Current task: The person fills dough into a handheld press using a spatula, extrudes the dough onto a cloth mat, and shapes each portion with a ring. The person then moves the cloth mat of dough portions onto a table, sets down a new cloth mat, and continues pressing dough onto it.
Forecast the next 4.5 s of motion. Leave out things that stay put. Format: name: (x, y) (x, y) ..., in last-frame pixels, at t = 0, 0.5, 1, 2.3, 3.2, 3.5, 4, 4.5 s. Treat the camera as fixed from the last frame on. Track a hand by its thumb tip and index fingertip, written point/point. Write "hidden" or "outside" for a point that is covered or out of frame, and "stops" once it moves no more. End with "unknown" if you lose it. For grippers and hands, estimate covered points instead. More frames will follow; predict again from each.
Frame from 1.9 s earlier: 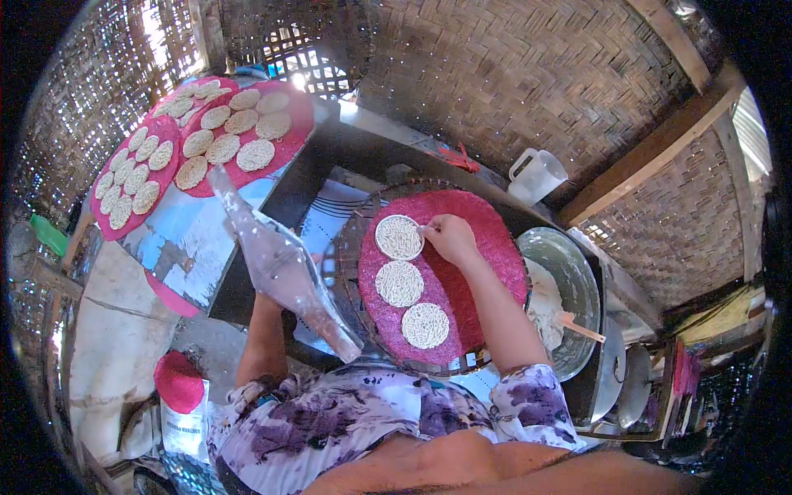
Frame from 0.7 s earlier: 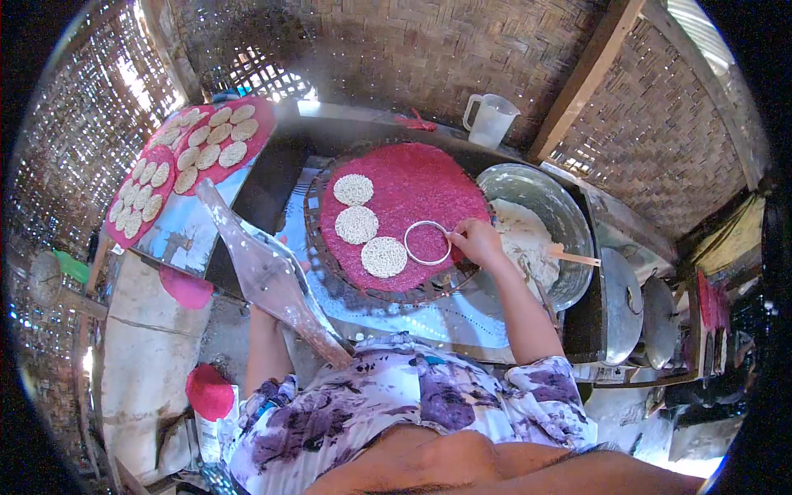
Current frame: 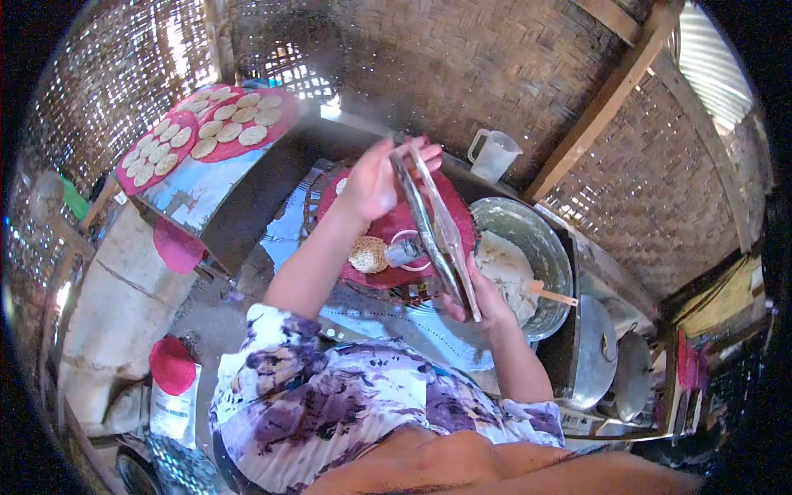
metal dough press barrel with handles: (423, 231) (431, 238) (417, 233) (456, 220) (502, 279) (480, 245) (458, 201) (374, 196)
wooden press plunger with white piston: (444, 229) (448, 228) (428, 224) (468, 212) (516, 282) (582, 306) (541, 214) (457, 202)
dough-covered spatula with brown handle: (515, 315) (515, 315) (515, 315) (515, 315) (515, 315) (515, 315) (515, 315) (522, 299)
left hand: (387, 141)/(428, 148) (374, 151)/(408, 152) (361, 138)/(396, 148) (435, 225)/(421, 223) (485, 290)/(490, 275) (464, 259)/(469, 244) (493, 197)/(494, 170) (401, 180)/(399, 147)
right hand: (474, 255)/(439, 277) (475, 245)/(468, 271) (453, 245)/(447, 268) (487, 247)/(474, 257) (520, 304)/(525, 285) (600, 289)/(619, 263) (535, 262)/(544, 246) (526, 309)/(528, 303)

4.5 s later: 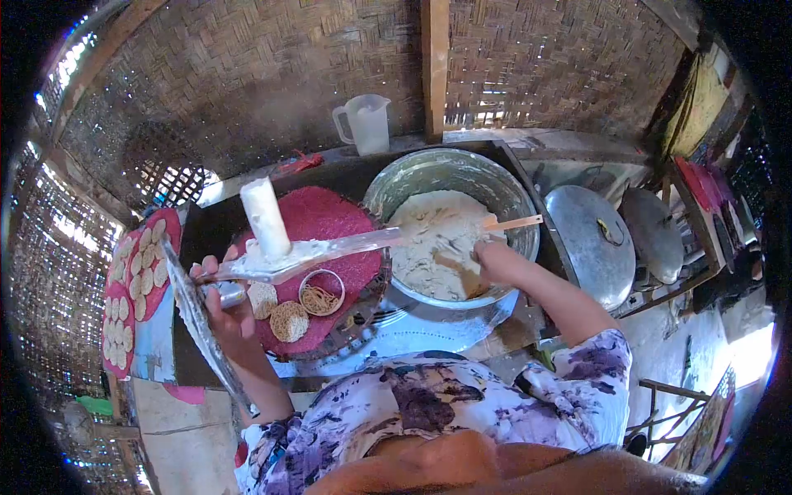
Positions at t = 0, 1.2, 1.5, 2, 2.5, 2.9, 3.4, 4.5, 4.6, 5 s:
metal dough press barrel with handles: (202, 325) (154, 365) (285, 336) (277, 326) (265, 321) (277, 314) (241, 318) (254, 300) (279, 277) (285, 270)
wooden press plunger with white piston: (285, 256) (239, 368) (278, 396) (276, 384) (273, 380) (278, 376) (272, 376) (274, 352) (300, 339) (309, 320)
dough-covered spatula with brown handle: (464, 264) (446, 232) (341, 320) (301, 369) (279, 338) (310, 337) (293, 303) (263, 278) (261, 270) (329, 257)
left hand: (210, 294)/(195, 261) (179, 344)/(170, 327) (293, 345)/(284, 308) (281, 331)/(270, 308) (270, 328)/(259, 309) (281, 320)/(274, 305) (252, 313)/(250, 285) (256, 296)/(253, 276) (282, 283)/(275, 258) (292, 272)/(283, 244)
right hand: (480, 265)/(480, 256) (465, 240)/(458, 242) (386, 298)/(373, 299) (298, 347)/(268, 337) (330, 305)/(329, 289) (306, 324)/(284, 317) (339, 277)/(331, 261) (332, 261)/(328, 250) (321, 264)/(319, 251) (376, 256)/(380, 246)

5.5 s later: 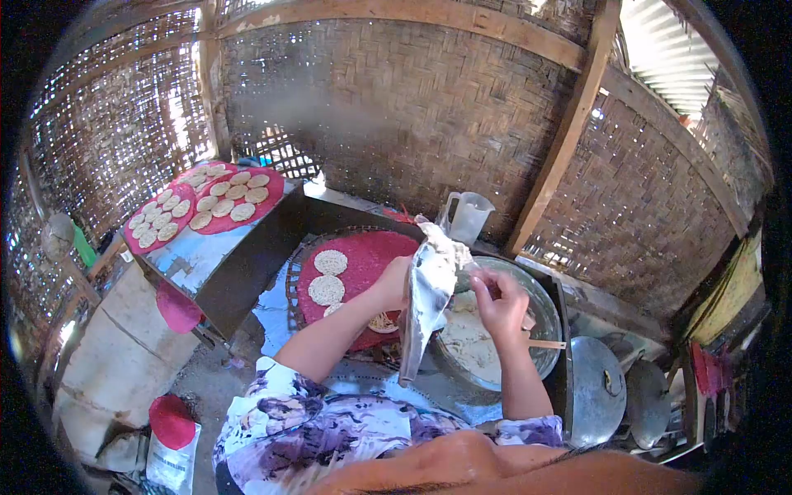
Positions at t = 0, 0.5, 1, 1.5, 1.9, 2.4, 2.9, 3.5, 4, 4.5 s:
metal dough press barrel with handles: (427, 291) (418, 283) (414, 291) (356, 234) (373, 251) (315, 249) (331, 253) (363, 285) (310, 254) (323, 253)
wooden press plunger with white piston: (410, 334) (409, 335) (402, 338) (394, 313) (379, 341) (375, 302) (403, 281) (410, 275) (383, 270) (397, 318)
dough-covered spatula with brown handle: (468, 262) (480, 274) (482, 276) (497, 290) (417, 306) (453, 352) (420, 328) (424, 331) (488, 320) (482, 365)
left hand: (432, 289)/(435, 269) (428, 279)/(435, 264) (429, 280)/(436, 267) (383, 266)/(390, 245) (358, 276)/(370, 270) (332, 257)/(332, 246) (379, 281)/(362, 260) (399, 290)/(388, 270) (358, 262)/(344, 248) (352, 279)/(357, 248)
right hand: (478, 282)/(486, 277) (489, 296)/(493, 289) (494, 294)/(496, 287) (504, 310)/(505, 303) (438, 317)/(440, 306) (469, 360)/(469, 352) (436, 351)/(435, 354) (439, 356)/(437, 357) (492, 341)/(499, 338) (455, 302)/(385, 322)

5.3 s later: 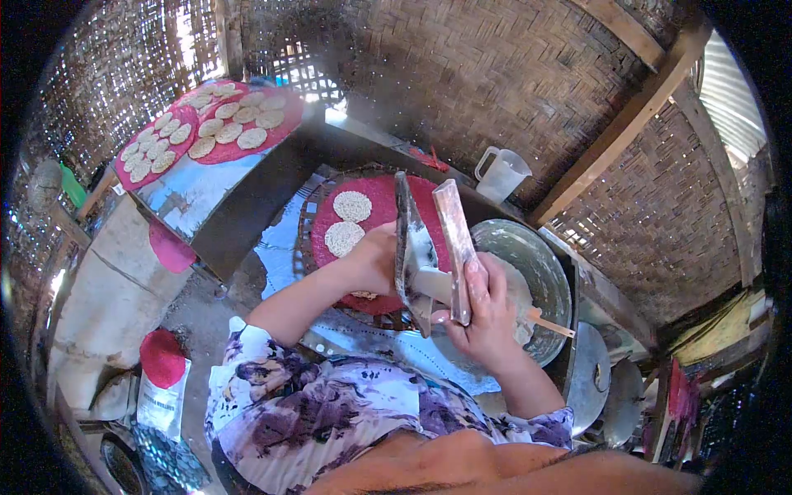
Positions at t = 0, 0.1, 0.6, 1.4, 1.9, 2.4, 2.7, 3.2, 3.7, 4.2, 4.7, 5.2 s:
white plastic shaping ring: (406, 276) (406, 276) (406, 276) (406, 276) (406, 276) (406, 276) (406, 276) (406, 276) (408, 277) (410, 258) (390, 239) (388, 239)
metal dough press barrel with handles: (413, 254) (413, 253) (416, 233) (403, 248) (418, 243) (410, 258) (410, 253) (432, 220) (299, 254) (291, 247) (282, 252) (306, 243)
wooden press plunger with white piston: (458, 251) (449, 250) (475, 234) (431, 226) (444, 229) (436, 246) (434, 240) (461, 203) (269, 242) (266, 247) (258, 249) (282, 238)
left hand: (428, 250)/(431, 259) (428, 271)/(427, 263) (409, 266)/(437, 209) (350, 147)/(389, 151) (375, 151)/(402, 160) (368, 161)/(391, 178) (365, 157)/(390, 172) (419, 237)/(430, 202) (293, 224)/(311, 216) (296, 231)/(306, 223) (278, 229)/(298, 225) (295, 218)/(308, 210)
right hand: (431, 318)/(463, 261) (422, 318)/(455, 258) (483, 299)/(447, 278) (464, 258)/(442, 273) (470, 265)/(460, 281) (461, 281)/(452, 299) (456, 279)/(453, 289) (477, 259)/(463, 241) (430, 267)/(436, 271) (433, 247)/(438, 249) (411, 229)/(417, 229) (411, 227)/(420, 228)

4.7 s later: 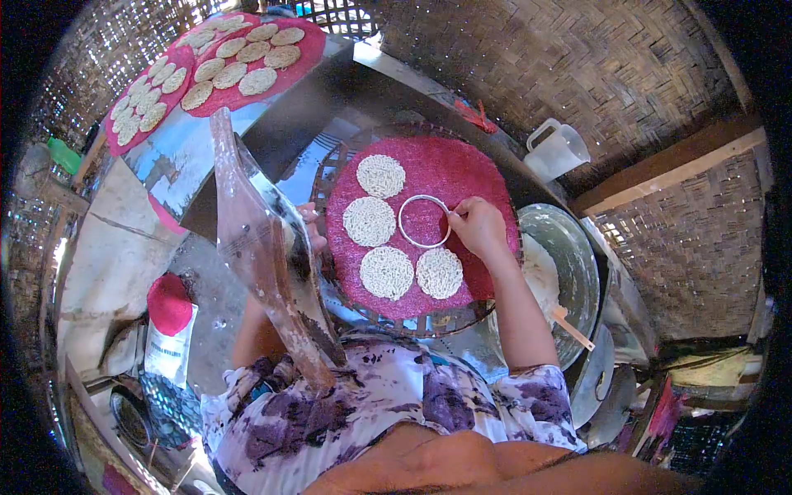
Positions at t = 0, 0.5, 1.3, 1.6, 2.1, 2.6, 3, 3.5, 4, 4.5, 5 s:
metal dough press barrel with handles: (287, 247) (318, 240) (433, 221) (442, 225) (426, 208) (440, 208) (429, 217) (441, 215) (454, 198) (436, 196) (268, 260)
wooden press plunger with white piston: (256, 245) (286, 233) (473, 202) (471, 204) (447, 191) (464, 195) (448, 203) (462, 202) (477, 191) (460, 186) (243, 250)
left hand: (281, 220)/(309, 208) (303, 210)/(322, 190) (366, 74)/(428, 81) (368, 93)/(415, 95) (348, 76)/(394, 78) (382, 91)/(415, 100) (368, 91)/(399, 105) (388, 92)/(426, 107) (426, 186)/(435, 190) (432, 226)/(426, 178) (235, 233)/(257, 221)
right hand: (452, 216)/(459, 215) (454, 216)/(463, 216) (507, 229)/(468, 252) (506, 222)/(478, 251) (479, 209)/(469, 244) (496, 227)/(493, 254) (480, 235)/(477, 261) (495, 244)/(488, 257) (503, 241)/(492, 251) (485, 254)/(472, 257) (464, 242)/(455, 237)

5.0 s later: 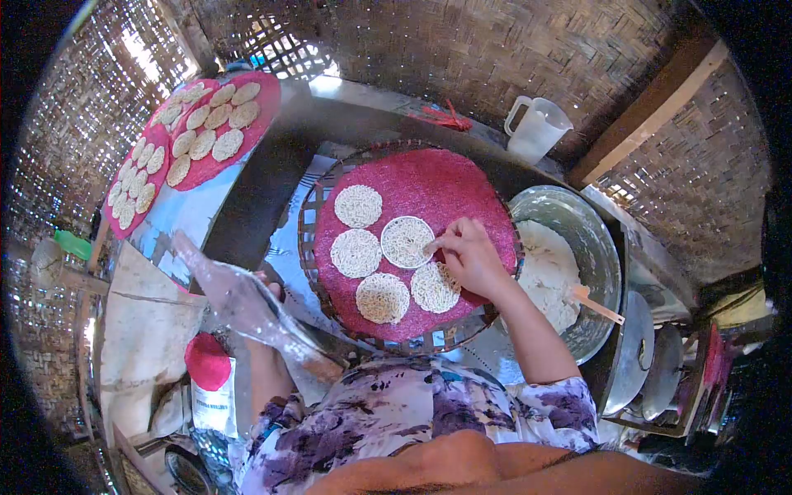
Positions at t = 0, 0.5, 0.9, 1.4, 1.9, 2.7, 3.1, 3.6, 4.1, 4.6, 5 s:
white plastic shaping ring: (407, 243) (407, 243) (407, 243) (407, 243) (407, 243) (411, 242) (413, 236) (415, 233) (493, 256) (481, 256) (480, 259)
metal dough press barrel with handles: (270, 309) (251, 308) (248, 304) (251, 303) (250, 304) (250, 307) (250, 308) (253, 312) (250, 324) (247, 341) (244, 344)
wooden press plunger with white piston: (245, 304) (232, 311) (232, 308) (233, 307) (234, 308) (236, 312) (237, 313) (239, 316) (235, 326) (231, 343) (229, 347)
left hand: (235, 291)/(253, 276) (213, 298)/(239, 278) (211, 299)/(237, 277) (220, 296)/(241, 276) (222, 298)/(241, 279) (225, 306)/(238, 286) (250, 310)/(247, 288) (260, 306)/(245, 288) (223, 313)/(238, 296) (210, 336)/(227, 319) (215, 340)/(231, 323)
right hand: (448, 251)/(437, 250) (434, 245)/(423, 242) (436, 251)/(426, 252) (434, 245)/(419, 241) (428, 244)/(415, 239) (439, 232)/(446, 232) (435, 231)/(446, 230) (442, 229)/(451, 228) (518, 260)/(525, 262) (506, 262)/(513, 263) (504, 269)/(511, 271)

